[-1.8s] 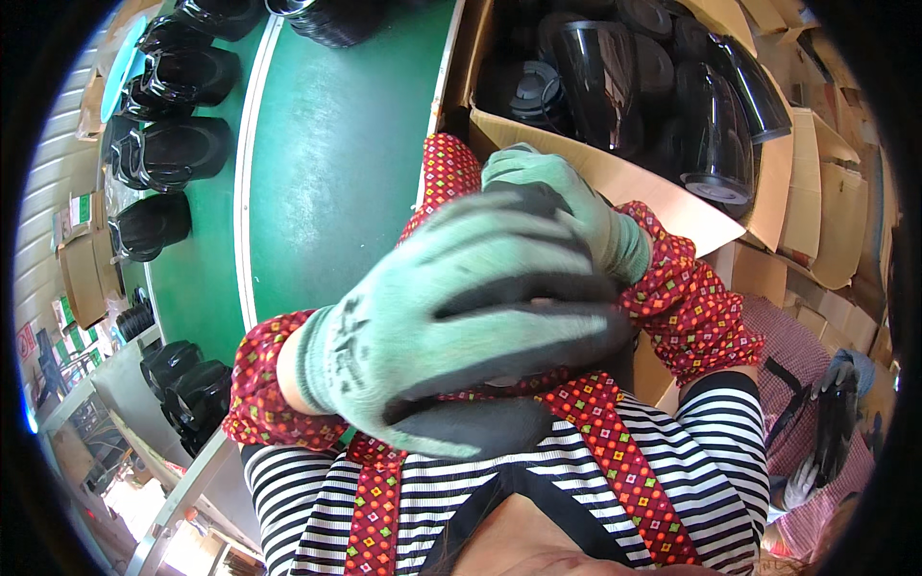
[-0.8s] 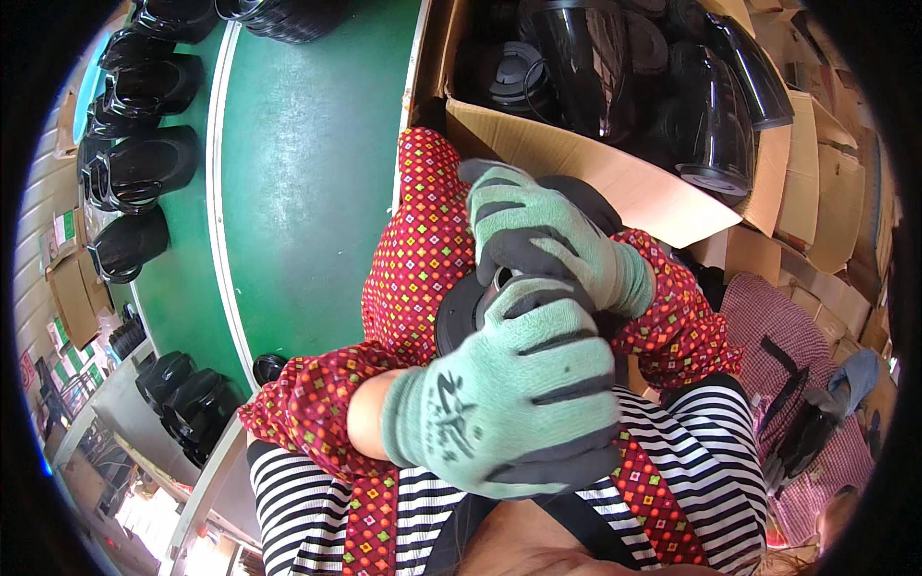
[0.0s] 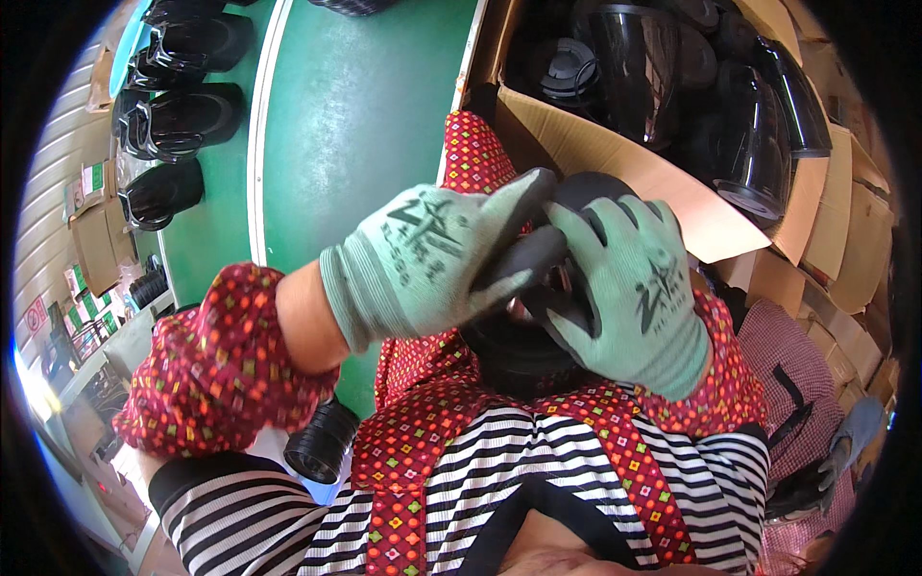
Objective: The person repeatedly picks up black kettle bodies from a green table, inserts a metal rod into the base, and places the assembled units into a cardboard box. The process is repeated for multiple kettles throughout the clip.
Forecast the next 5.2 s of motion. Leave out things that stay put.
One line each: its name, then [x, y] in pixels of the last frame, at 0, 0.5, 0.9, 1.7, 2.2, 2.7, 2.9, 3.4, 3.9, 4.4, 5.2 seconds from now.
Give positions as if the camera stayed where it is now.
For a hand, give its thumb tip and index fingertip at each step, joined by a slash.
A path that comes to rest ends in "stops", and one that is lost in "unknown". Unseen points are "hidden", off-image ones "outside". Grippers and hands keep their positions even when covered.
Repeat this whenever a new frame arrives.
metal T-handle wrench: [521, 295] [539, 257] [372, 175] [346, 215] [346, 215] [346, 215] [346, 215] [346, 215] [355, 196] [523, 286] [543, 265]
black kettle: [521, 353] [521, 353] [527, 362] [199, 213] [194, 177] [181, 183] stops
black kettle: [634, 72] [634, 72] [634, 72] [634, 72] [633, 65] [652, 61] [679, 38] [565, 335] [546, 338] [535, 333] [535, 333]
left hand: [509, 259]/[545, 172] [530, 214]/[555, 161] [354, 189]/[346, 172] [218, 256]/[222, 242] [191, 212]/[191, 218] [411, 178]/[379, 117] [572, 126]/[509, 9] [522, 240]/[525, 201] [356, 228]/[324, 190] [443, 341]/[454, 200] [576, 463]/[591, 408]
right hand: [535, 298]/[555, 215] [572, 283]/[570, 202] [554, 342]/[563, 283] [401, 190]/[391, 167] [599, 49]/outside [642, 64]/[652, 9] [681, 90]/outside [593, 380]/[635, 303] [546, 329]/[568, 292] [523, 200]/[491, 146] [537, 247]/[523, 210]

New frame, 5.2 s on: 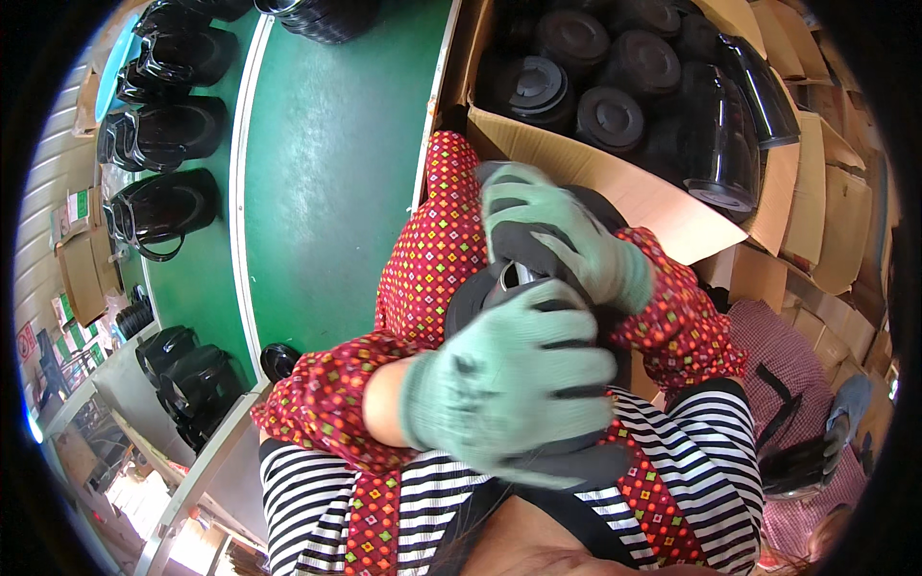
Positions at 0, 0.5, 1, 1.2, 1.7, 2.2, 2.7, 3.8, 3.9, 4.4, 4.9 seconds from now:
metal T-handle wrench: [516, 274] [515, 272] [515, 271] [512, 277] [534, 286] [521, 299] [508, 311] [348, 220] [325, 232] [341, 227] [341, 227]
black kettle: [475, 302] [475, 302] [475, 302] [475, 302] [475, 302] [475, 302] [475, 302] [509, 354] [520, 312] [206, 300] [174, 222]
left hand: [565, 465]/[575, 410] [524, 358]/[518, 204] [491, 245]/[516, 190] [478, 245]/[509, 180] [493, 315]/[517, 281] [615, 338]/[645, 266] [649, 397]/[653, 358] [400, 216]/[388, 169] [410, 236]/[377, 177] [215, 339]/[220, 313] [147, 261]/[147, 266]
right hand: [511, 259]/[495, 223] [522, 304]/[510, 233] [556, 311]/[536, 211] [556, 301]/[537, 207] [497, 164]/[434, 149] [497, 135]/[453, 122] [482, 274]/[436, 239] [551, 336]/[560, 276] [618, 264]/[615, 208] [375, 194]/[358, 169] [589, 138]/[586, 115]

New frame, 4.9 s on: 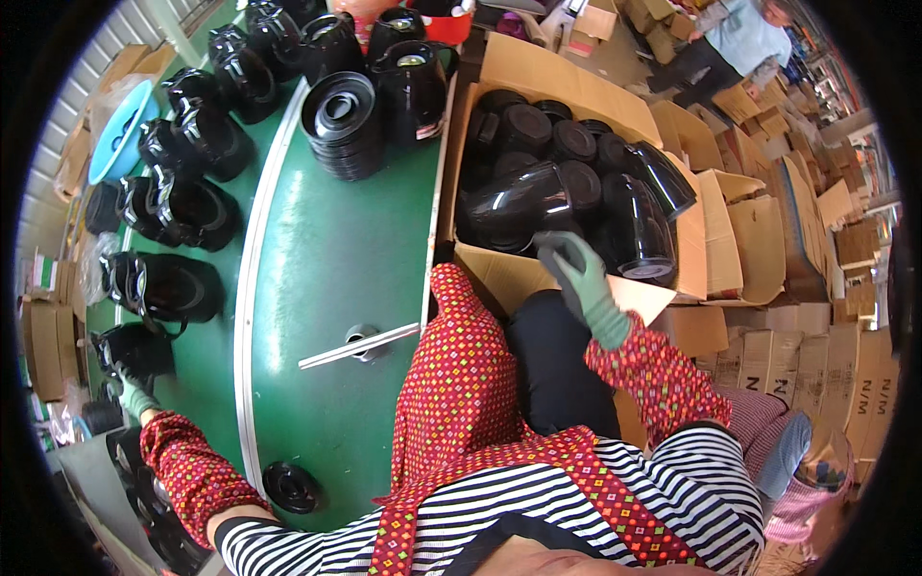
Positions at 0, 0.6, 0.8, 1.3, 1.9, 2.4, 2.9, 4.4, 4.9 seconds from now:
metal T-handle wrench: [362, 344] [362, 344] [362, 344] [362, 344] [365, 335] [528, 407] [529, 338] [515, 350] [357, 333]
black kettle: [134, 350] [116, 364] stops
black kettle: [526, 202] [507, 199] [549, 193] [555, 400] [150, 348] stops
left hand: [106, 385]/[105, 392] [249, 344]/[217, 320] [392, 335]/[349, 271] [509, 443]/[487, 376] [344, 378]/[344, 335] [591, 392]/[586, 323] [619, 415]/[631, 345] [485, 350]/[494, 319] [338, 352]/[335, 345]
right hand: [538, 250]/[532, 234] [529, 168]/[536, 171] [598, 173]/[578, 153] [570, 340]/[549, 339] [558, 350]/[544, 333] [499, 309]/[489, 292] [504, 325]/[489, 305] [524, 361]/[542, 314] [597, 315]/[581, 295]

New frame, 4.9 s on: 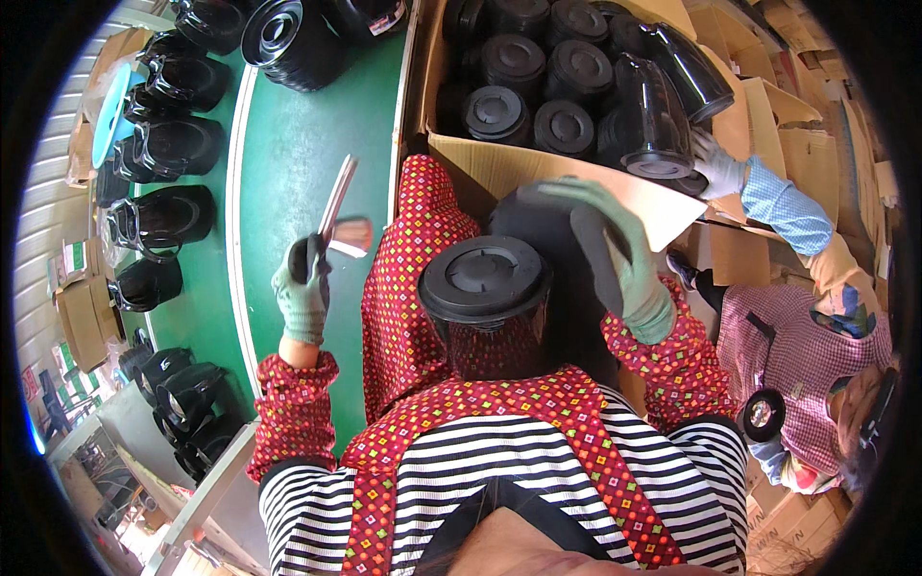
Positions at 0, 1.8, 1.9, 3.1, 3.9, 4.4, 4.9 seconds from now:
metal T-handle wrench: [340, 226] [335, 261] [335, 261] [335, 261] [452, 243] [473, 245] [465, 242]
black kettle: [651, 118] [650, 121] [648, 120] [518, 313] [440, 266] stops
left hand: [317, 245]/[318, 239] [193, 285]/[185, 279] [198, 278]/[190, 270] [477, 340]/[411, 245] [380, 299]/[378, 193] [625, 300]/[626, 235] [532, 356]/[583, 276]
right hand: [563, 220]/[539, 191] [637, 102]/[696, 106] [636, 103]/[693, 107] [523, 302]/[519, 242] [439, 197]/[416, 163] [451, 248]/[443, 222] [454, 228]/[434, 211]

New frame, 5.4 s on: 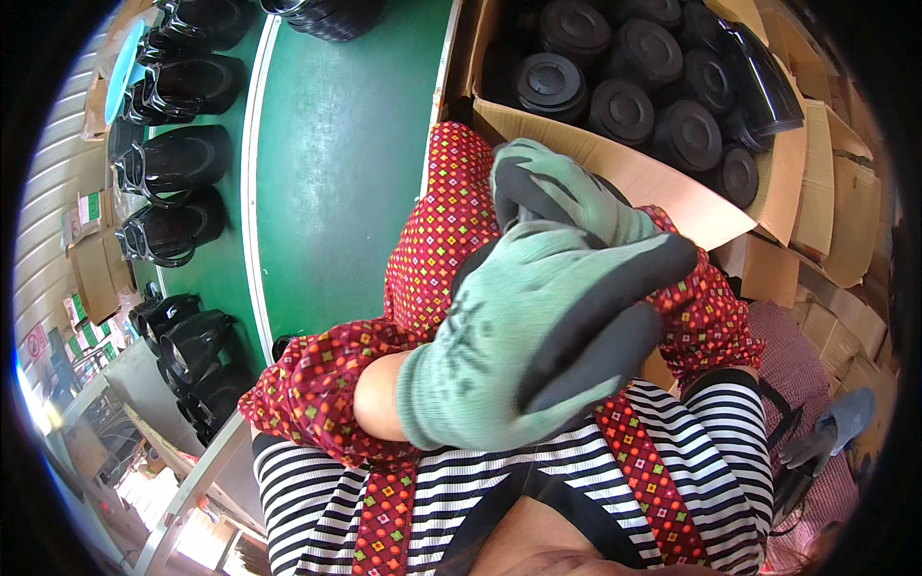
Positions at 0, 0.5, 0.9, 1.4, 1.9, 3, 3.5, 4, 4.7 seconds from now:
metal T-handle wrench: [516, 243] [521, 238] [521, 242] [521, 247] [522, 251] hidden [512, 262] [517, 239] [337, 204]
black kettle: [473, 271] [473, 271] [473, 271] [473, 271] [473, 271] [473, 271] [473, 271] [473, 271] [533, 320]
left hand: [628, 367]/[679, 256] [477, 382]/[547, 290] [503, 391]/[545, 282] [492, 273]/[477, 162] [505, 216]/[527, 164] [644, 309]/[644, 259] [628, 389]/[649, 344] [518, 423]/[535, 374] [414, 205]/[382, 158]
right hand: [518, 221]/[498, 179] [530, 221]/[517, 195] [518, 237]/[509, 201] [493, 237]/[494, 210] [564, 267]/[551, 194] [420, 263]/[421, 269] [475, 260]/[438, 218] [518, 205]/[503, 172] [575, 302]/[576, 244]

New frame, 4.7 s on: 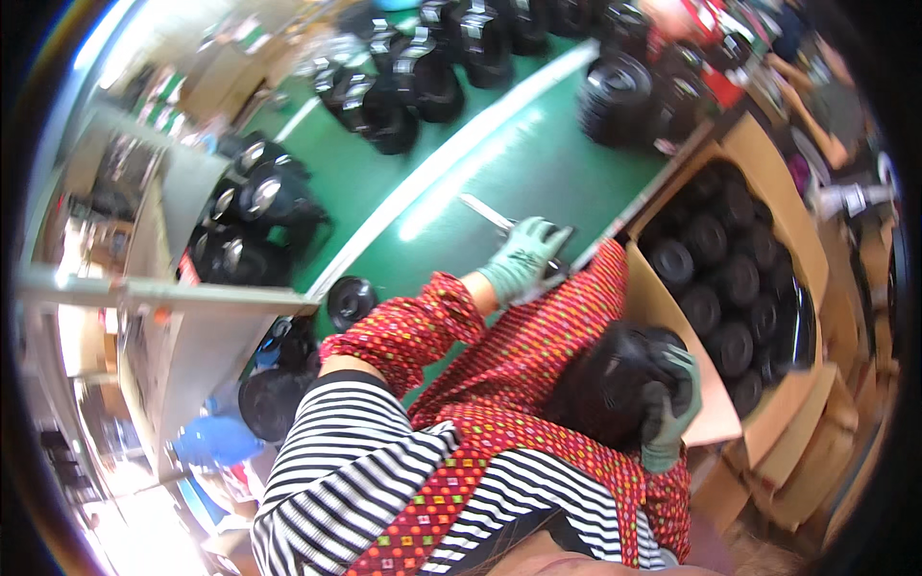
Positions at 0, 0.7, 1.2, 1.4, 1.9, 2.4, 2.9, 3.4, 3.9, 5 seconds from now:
black kettle: [612, 386] [289, 112] [307, 104] [304, 114] [313, 108] stops
black kettle: [277, 197] [277, 197] [277, 197] [277, 197] [282, 195] [350, 184] [585, 353] [524, 372] [426, 269] [524, 391]
round black base cap: hidden hidden hidden hidden hidden hidden [714, 323] [714, 323] [728, 343] [628, 486]
left hand: [558, 274]/[567, 230] [297, 173]/[294, 160] [297, 95]/[299, 104] [304, 103]/[298, 119] [313, 198]/[272, 187] [361, 236]/[344, 219] [443, 254]/[451, 224] [524, 306]/[539, 284] [553, 296]/[564, 274] [505, 362]/[519, 329]
right hand: [648, 384]/[663, 353] [571, 248]/[572, 231] [560, 275]/[555, 262] [556, 273]/[550, 262] [562, 266]/[555, 258] [496, 243]/[518, 213] [618, 374]/[612, 299] [669, 337]/[650, 294] [707, 326]/[749, 328] [549, 489]/[658, 420]

